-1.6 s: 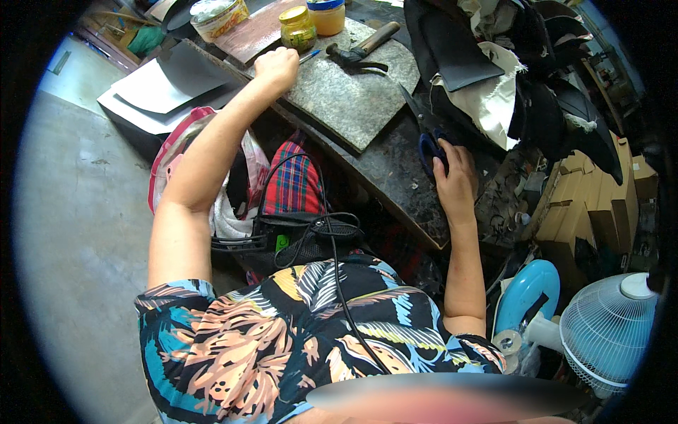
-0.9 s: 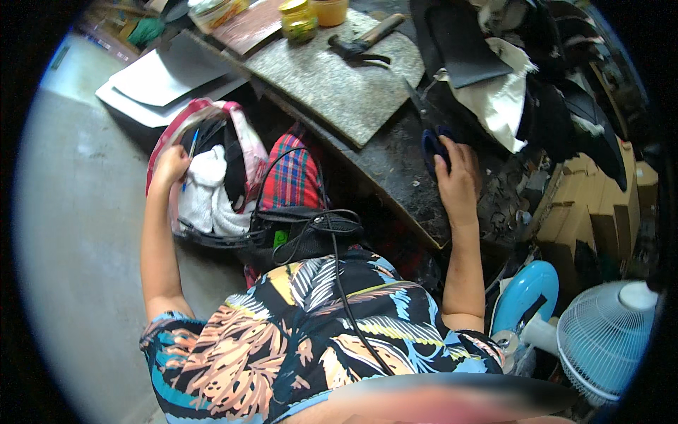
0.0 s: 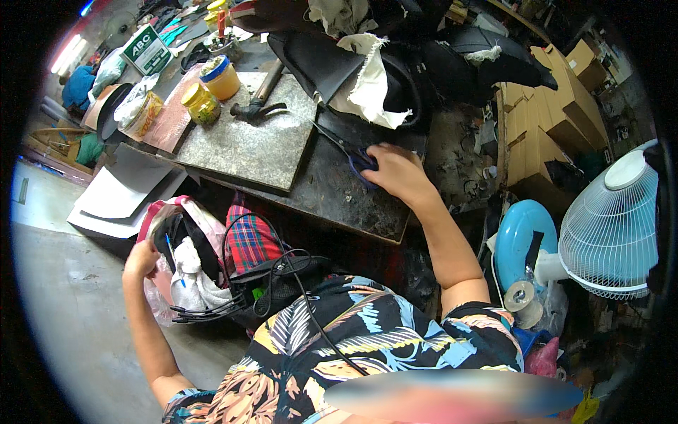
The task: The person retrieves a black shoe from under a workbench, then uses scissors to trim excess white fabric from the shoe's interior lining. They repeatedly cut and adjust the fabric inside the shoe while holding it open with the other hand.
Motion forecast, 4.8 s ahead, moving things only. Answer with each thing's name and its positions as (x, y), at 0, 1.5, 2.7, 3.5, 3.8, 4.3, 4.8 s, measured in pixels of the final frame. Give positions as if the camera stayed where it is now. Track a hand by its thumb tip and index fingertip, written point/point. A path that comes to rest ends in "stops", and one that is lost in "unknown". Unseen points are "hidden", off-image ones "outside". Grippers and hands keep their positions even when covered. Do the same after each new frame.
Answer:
blue-handled scissors: (347, 149) (440, 73) (412, 105) (406, 97) (396, 82) (377, 49) (368, 48)
left hand: (157, 254)/(154, 254) (322, 71)/(323, 50) (352, 37)/(365, 13) (323, 26)/(314, 1) (307, 25)/(296, 0) (295, 27)/(282, 4) (299, 29)/(287, 4)
right hand: (365, 174)/(369, 150) (418, 94)/(429, 80) (395, 122)/(399, 115) (415, 105)/(395, 120) (403, 80)/(393, 107) (388, 40)/(384, 74) (363, 44)/(376, 71)

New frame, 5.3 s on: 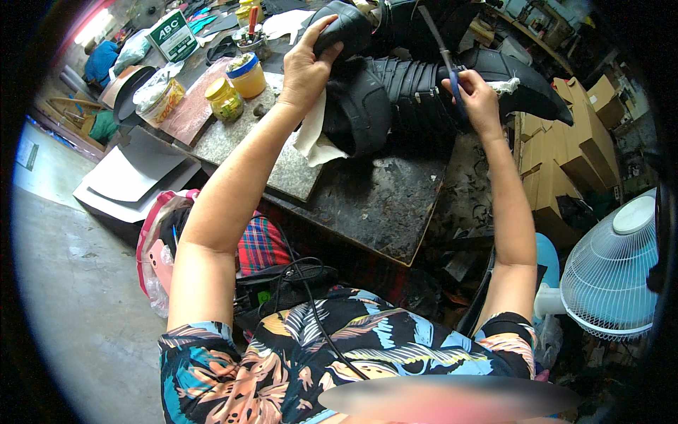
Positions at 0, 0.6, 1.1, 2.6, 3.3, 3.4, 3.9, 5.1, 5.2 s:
blue-handled scissors: (448, 61) (439, 61) (441, 66) hidden (401, 194) stops
glue jar with blue rim: (246, 76) (246, 76) hidden (393, 180) (414, 149) stops
small jar with yellow lid: (224, 100) (224, 100) (224, 100) (224, 100) (230, 112) (230, 112) (422, 204) (531, 292) (535, 298)
black leather shoe upper: (339, 30) (341, 36) (325, 35) (336, 53) stops
left hand: (342, 47)/(334, 18) (364, 66)/(376, 23) (328, 46)/(330, 18) (392, 225)/(406, 123) (241, 95)/(226, 79) (242, 96)/(226, 77) (461, 167)/(461, 152) (430, 258)/(453, 249) (429, 255)/(452, 246)
right hand: (443, 74)/(452, 77) (430, 70)/(429, 71) (435, 76)/(429, 79) (357, 228)/(389, 136) (405, 178)/(450, 136) (410, 177)/(457, 137) (380, 221)/(416, 149) (505, 279)/(535, 275) (520, 292)/(548, 293)

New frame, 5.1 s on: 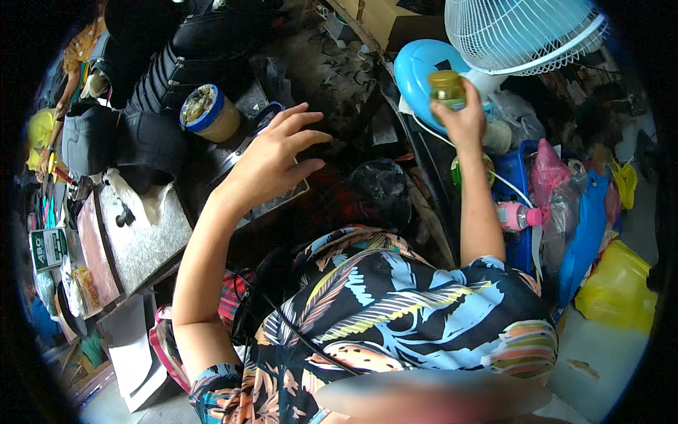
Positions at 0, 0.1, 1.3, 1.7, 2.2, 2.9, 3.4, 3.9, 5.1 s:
small jar with yellow lid: (447, 93) (459, 93) (493, 107) stops
black leather shoe upper: (89, 140) (89, 140) (82, 135) (80, 151) (85, 204) (92, 243) (71, 261) (76, 249) (75, 266)
black leather shoe upper: (148, 154) (148, 154) (148, 154) (148, 154) (148, 154) (148, 154) (148, 154) (148, 154) (107, 173)
stack of nested black shoe uppers: (191, 53) (191, 53) (191, 53) (191, 53) (191, 53) (191, 53) (191, 53) (191, 53) (200, 37)
left hand: (317, 165)/(326, 137) (313, 163)/(323, 136) (112, 124)/(77, 110) (111, 152)/(79, 132) (115, 215)/(98, 225) (87, 260)/(78, 253) (79, 268)/(65, 265) (108, 204)/(91, 218) (103, 181)/(96, 181)
right hand: (413, 105)/(438, 75) (441, 101)/(469, 78) (316, 109)/(310, 94) (222, 29)/outside (234, 89)/(226, 81) (191, 173)/(136, 166) (168, 171)/(122, 161) (181, 115)/(123, 93) (189, 84)/(155, 74)

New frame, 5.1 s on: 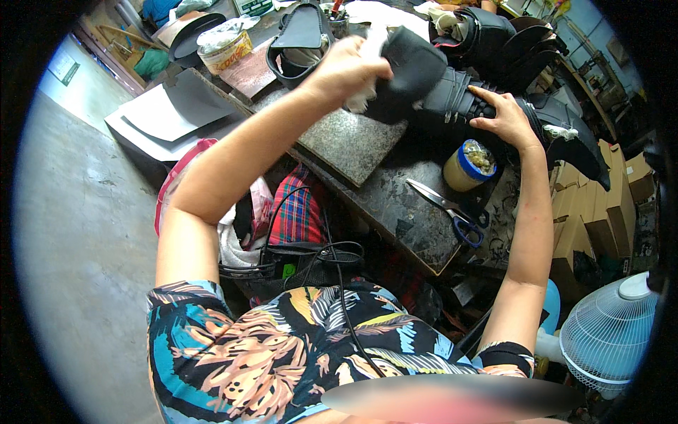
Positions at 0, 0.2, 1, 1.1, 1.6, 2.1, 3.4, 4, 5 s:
black leather shoe upper: (400, 74) (373, 23) (373, 44) stops
black leather shoe upper: (443, 98) (443, 98) (422, 96) (422, 98) (423, 99) (410, 94) (301, 52) (250, 36) (236, 38)
stack of nested black shoe uppers: (514, 122) (512, 124) (514, 128) (514, 129) (515, 129) (506, 125) (487, 116) stops
left hand: (391, 70)/(380, 56) (356, 11)/outside (442, 97)/(402, 65) (445, 99)/(410, 66) (441, 103)/(414, 69) (424, 83)/(403, 62) outside (249, 41)/(237, 22) (248, 38)/(232, 26)
right hand: (474, 124)/(472, 86) (471, 123)/(470, 87) (470, 125)/(469, 85) (470, 123)/(472, 84) (472, 119)/(477, 83) (498, 112)/(513, 86) (534, 108)/(546, 107) (529, 107)/(541, 103) (539, 134)/(553, 98)

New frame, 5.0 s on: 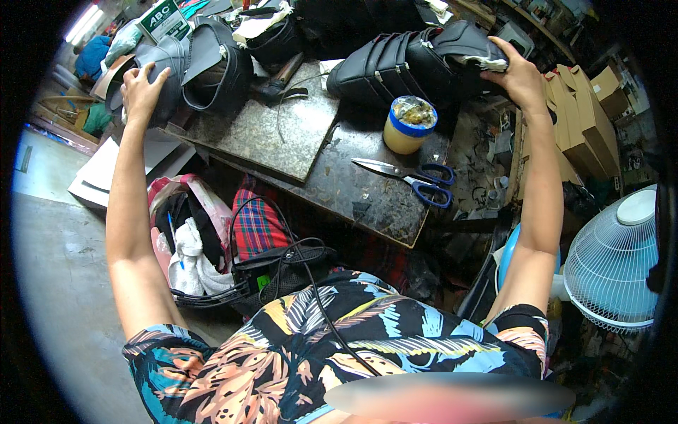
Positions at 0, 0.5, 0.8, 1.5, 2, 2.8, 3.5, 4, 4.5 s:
glue jar with blue rim: (409, 125) (409, 125) (409, 125) (409, 125) (409, 125) (409, 125) (409, 125) (418, 113) (421, 108)
stack of nested black shoe uppers: (422, 68) (425, 66) (427, 70) (426, 65) (409, 52) (416, 52) (409, 60) (401, 69) (401, 69)
black leather shoe upper: (352, 78) (351, 78) (352, 77) (359, 76) (345, 56) (337, 52) (461, 69) (320, 123) (317, 136)
left hand: (167, 71)/(150, 64) (170, 78)/(153, 63) (157, 76)/(139, 66) (360, 99)/(358, 47) (344, 78)/(342, 39) (387, 83)/(411, 54) outside (311, 187)/(323, 176) (301, 126)/(304, 101)
right hand: (485, 72)/(489, 31) (498, 82)/(508, 49) (502, 99)/(507, 65) (470, 99)/(473, 66) (452, 78)/(453, 50) (439, 60)/(444, 46) (502, 81)/(516, 63) (411, 125)/(414, 85) (413, 187)/(418, 172)

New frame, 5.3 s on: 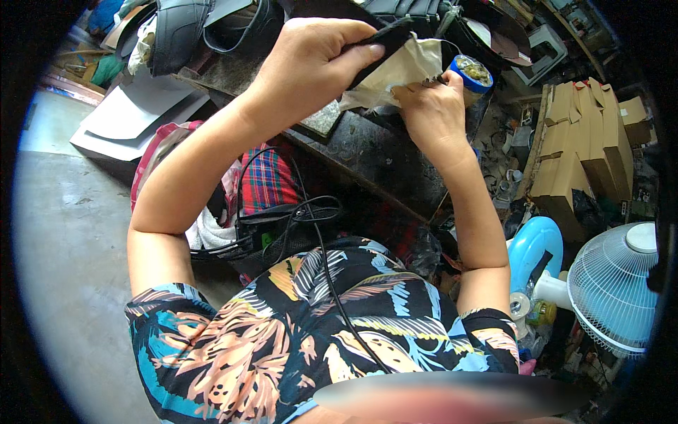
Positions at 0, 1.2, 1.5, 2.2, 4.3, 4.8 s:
blue-handled scissors: hidden (436, 154) (436, 154) (436, 154) (436, 119) hidden
black leather shoe upper: (381, 74) (378, 90) (351, 93) (353, 100) (353, 106) (374, 113)
left hand: (373, 52)/(373, 38) outside/(368, 3) (322, 3)/(354, 11) (337, 113)/(344, 88) (345, 151)/(374, 104) (375, 166)/(389, 106)
right hand: (405, 105)/(392, 88) (379, 74)/(398, 37) (366, 124)/(351, 110) (429, 166)/(437, 137) (437, 141)/(441, 118) (424, 104)/(427, 93)

